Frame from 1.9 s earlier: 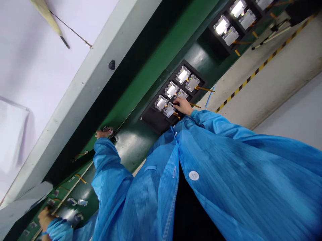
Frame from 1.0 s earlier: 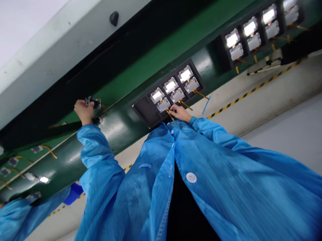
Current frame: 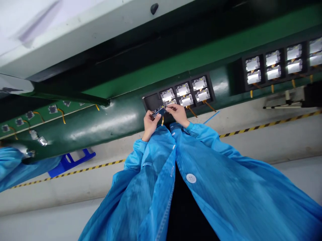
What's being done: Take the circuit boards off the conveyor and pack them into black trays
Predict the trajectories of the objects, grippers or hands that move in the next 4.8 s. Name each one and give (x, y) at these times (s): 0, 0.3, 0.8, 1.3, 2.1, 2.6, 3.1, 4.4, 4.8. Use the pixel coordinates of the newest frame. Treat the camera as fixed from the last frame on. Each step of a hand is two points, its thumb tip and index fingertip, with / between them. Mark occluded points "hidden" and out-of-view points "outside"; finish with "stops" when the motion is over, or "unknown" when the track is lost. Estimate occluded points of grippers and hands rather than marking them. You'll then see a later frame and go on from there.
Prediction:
circuit board with orange ribbon cable: (159, 111) (157, 108) (152, 102) stops
circuit board with orange ribbon cable: hidden hidden hidden hidden hidden (92, 93) (94, 92) hidden (147, 101)
left hand: (161, 113)/(154, 117) (159, 108)/(156, 109) (154, 103)/(152, 103) (155, 107)/(149, 102) (141, 105)/(141, 102) unknown
right hand: (164, 107)/(164, 108) (163, 106)/(165, 108) (157, 103)/(159, 103) (160, 108)/(159, 107) (161, 109)/(158, 108) (163, 110)/(161, 108) (165, 108)/(163, 109) (167, 105)/(164, 106) (157, 103)/(156, 101)

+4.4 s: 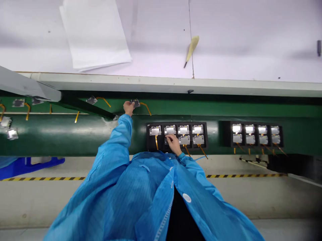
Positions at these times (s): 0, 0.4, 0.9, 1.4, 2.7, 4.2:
circuit board with orange ribbon cable: hidden (154, 133) (160, 145) (159, 145) (156, 142) (154, 140)
right hand: (167, 138)/(164, 138) (160, 136)/(159, 133) (164, 142)/(165, 141) (165, 143)/(167, 140) (159, 142)/(166, 140) (172, 138)/(169, 136)

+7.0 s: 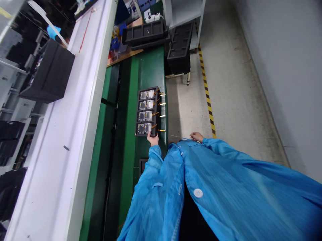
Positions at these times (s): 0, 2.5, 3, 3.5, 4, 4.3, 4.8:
circuit board with orange ribbon cable: (128, 232) (128, 232) (128, 232) (136, 200) (136, 203) (133, 203) (159, 177)
left hand: (150, 130)/(150, 128) (176, 151)/(175, 148) (144, 205)/(143, 203) (127, 225)/(123, 228) (126, 217)/(120, 222) (124, 219)/(119, 221) (147, 199)/(147, 197)
right hand: (187, 133)/(189, 135) (183, 147)/(187, 147) (158, 159)/(162, 157) (162, 161)/(163, 157) (162, 161)/(161, 158) (161, 162)/(160, 157) (140, 198)/(140, 194)

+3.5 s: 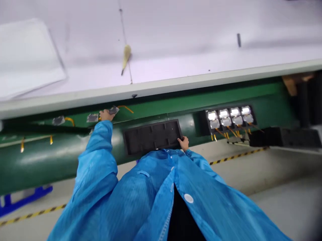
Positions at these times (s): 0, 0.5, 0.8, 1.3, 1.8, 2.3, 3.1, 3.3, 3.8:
circuit board with orange ribbon cable: (114, 110) (116, 109) (118, 107) (157, 134) (160, 135) (168, 129) (171, 128) stops
left hand: (114, 116)/(109, 112) (119, 113)/(112, 108) (119, 112)/(114, 107) (158, 137)/(156, 135) (163, 136)/(160, 132) (172, 131)/(172, 133) (173, 129)/(174, 131) (173, 128)/(175, 130) (147, 133)/(146, 133)
right hand: (178, 137)/(180, 137) (177, 138)/(179, 136) (177, 137)/(180, 135) (162, 132)/(161, 130) (165, 134)/(167, 135) (172, 129)/(174, 130) (175, 132)/(176, 131) stops

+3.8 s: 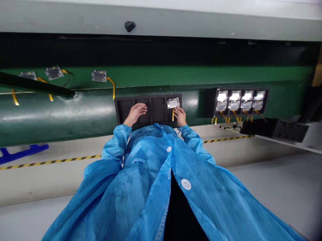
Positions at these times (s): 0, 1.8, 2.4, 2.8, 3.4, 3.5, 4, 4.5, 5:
circuit board with orange ribbon cable: (99, 76) (109, 74) (154, 105) (164, 113) (176, 112) stops
left hand: (145, 106)/(143, 106) (107, 75)/(103, 75) (152, 105)/(147, 106) (165, 112)/(158, 111) (176, 113)/(175, 110) (175, 114)/(174, 111) (173, 115)/(172, 112) (175, 116)/(170, 111) (139, 106)/(140, 106)
right hand: (175, 110)/(177, 108) (172, 112)/(173, 109) (159, 108)/(161, 104) (168, 112)/(169, 113) (179, 111)/(181, 113) (176, 113)/(179, 114) (177, 116)/(179, 115) (174, 118)/(173, 115) (174, 119)/(173, 114)

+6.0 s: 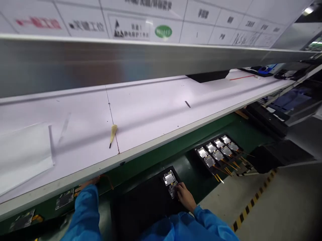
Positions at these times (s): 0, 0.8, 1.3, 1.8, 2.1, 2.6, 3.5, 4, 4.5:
circuit board with orange ribbon cable: (110, 198) (152, 208) (159, 211) (163, 208) (159, 197) (156, 189) stops
circuit board with orange ribbon cable: (65, 198) (65, 198) (65, 198) (65, 198) (65, 198) (65, 198) (65, 198) (91, 187) hidden
left hand: (100, 172)/(89, 176) (154, 195)/(150, 196) (162, 200)/(157, 199) (167, 199)/(165, 198) (162, 189)/(160, 190) (160, 184)/(157, 186) (102, 203)/(99, 201) (96, 186)/(85, 188) unknown
right hand: (178, 192)/(173, 189) (159, 190)/(159, 185) (165, 194)/(165, 192) (166, 198)/(170, 198) (161, 191)/(165, 190) (170, 204)/(173, 205) (163, 197)/(161, 193) (162, 202)/(160, 199) (162, 203)/(159, 200)

